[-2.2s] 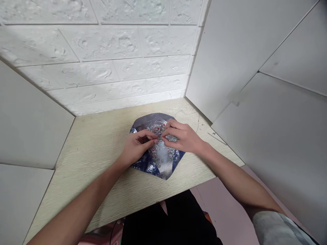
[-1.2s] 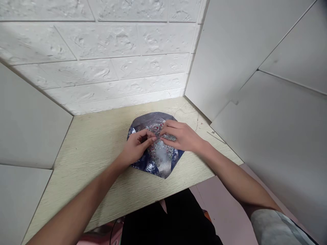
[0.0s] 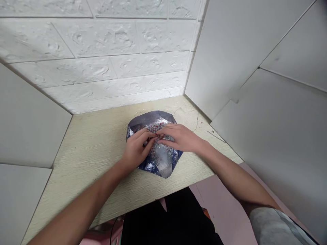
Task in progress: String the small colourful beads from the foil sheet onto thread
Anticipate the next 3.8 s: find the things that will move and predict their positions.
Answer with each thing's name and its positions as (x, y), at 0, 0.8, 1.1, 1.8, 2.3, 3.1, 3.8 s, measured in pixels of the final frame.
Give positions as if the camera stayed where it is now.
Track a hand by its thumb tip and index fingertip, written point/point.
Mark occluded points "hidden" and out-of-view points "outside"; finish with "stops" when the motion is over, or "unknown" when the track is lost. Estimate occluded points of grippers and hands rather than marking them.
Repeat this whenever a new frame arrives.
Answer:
left hand: (155, 139)/(157, 139) (167, 155)/(172, 152) (161, 143)/(165, 144) (158, 138)/(158, 136) (158, 140)/(157, 139) stops
right hand: (159, 143)/(155, 137) (163, 135)/(161, 135) (164, 134)/(162, 135) (168, 137)/(168, 139) (167, 138)/(168, 140) (167, 140)/(168, 143) (167, 141)/(168, 143)

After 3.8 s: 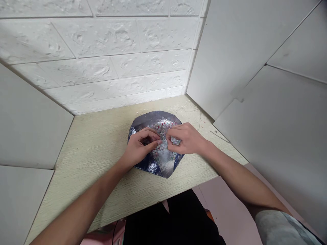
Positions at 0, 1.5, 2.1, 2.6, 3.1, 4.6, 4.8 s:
thin beading thread: (164, 139) (160, 132) (162, 136) stops
left hand: (162, 142)/(160, 142) (152, 135)/(148, 138) (158, 142)/(159, 142) (158, 141)/(158, 140) (169, 158)/(172, 154) (160, 139)/(158, 135) (160, 139)/(159, 137)
right hand: (169, 141)/(170, 143) (166, 135)/(166, 135) (173, 132)/(164, 122) (165, 136)/(163, 138) (165, 135)/(164, 136) (170, 137)/(167, 138) (169, 137)/(166, 138)

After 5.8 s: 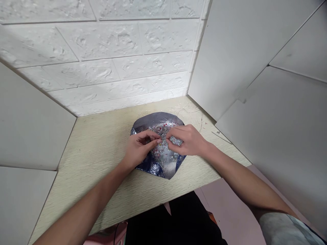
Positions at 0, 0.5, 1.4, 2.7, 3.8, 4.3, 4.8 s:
thin beading thread: (164, 139) (164, 141) (164, 143) (160, 140) (165, 132) (165, 133) (165, 136)
left hand: (162, 141)/(161, 139) (162, 142)/(161, 140) (165, 147)/(161, 147) (158, 140)/(157, 142) (161, 144)/(160, 137) (159, 140)/(162, 139) (160, 140)/(161, 137)
right hand: (169, 140)/(168, 142) (169, 142)/(168, 144) (166, 144)/(166, 145) (167, 143)/(156, 131) (168, 134)/(165, 135) (169, 134)/(166, 135) (170, 137)/(172, 140)

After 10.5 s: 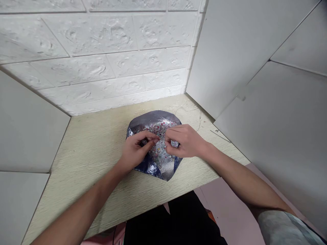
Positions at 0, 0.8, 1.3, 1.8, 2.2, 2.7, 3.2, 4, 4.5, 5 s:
left hand: (156, 140)/(158, 140) (159, 147)/(159, 148) (157, 140)/(157, 139) (158, 142)/(158, 140) (159, 144)/(158, 141) (160, 145)/(159, 141) (161, 148)/(161, 147) (163, 154)/(164, 153) (157, 140)/(157, 138) (158, 143)/(156, 141)
right hand: (168, 142)/(170, 146) (171, 135)/(174, 140) (169, 139)/(171, 143) (168, 141)/(171, 145) stops

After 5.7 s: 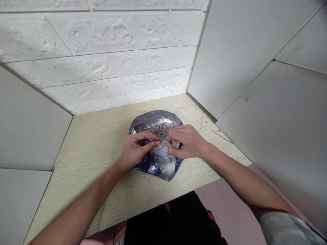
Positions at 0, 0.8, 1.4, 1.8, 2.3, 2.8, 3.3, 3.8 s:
thin beading thread: (164, 141) (161, 143) (158, 137) (152, 131) (161, 135) (158, 135) (162, 132) (173, 138)
left hand: (160, 144)/(159, 142) (162, 146)/(162, 138) (154, 137)/(151, 140) (135, 127)/(133, 129) (157, 138)/(155, 138) (159, 138)/(156, 136) (161, 145)/(158, 143) (174, 159)/(173, 148)
right hand: (170, 143)/(172, 146) (161, 146)/(164, 145) (163, 138)/(166, 137) (163, 136)/(166, 136) (170, 136)/(159, 121) (161, 137)/(160, 136) (164, 135)/(165, 136) (175, 140)/(176, 139)

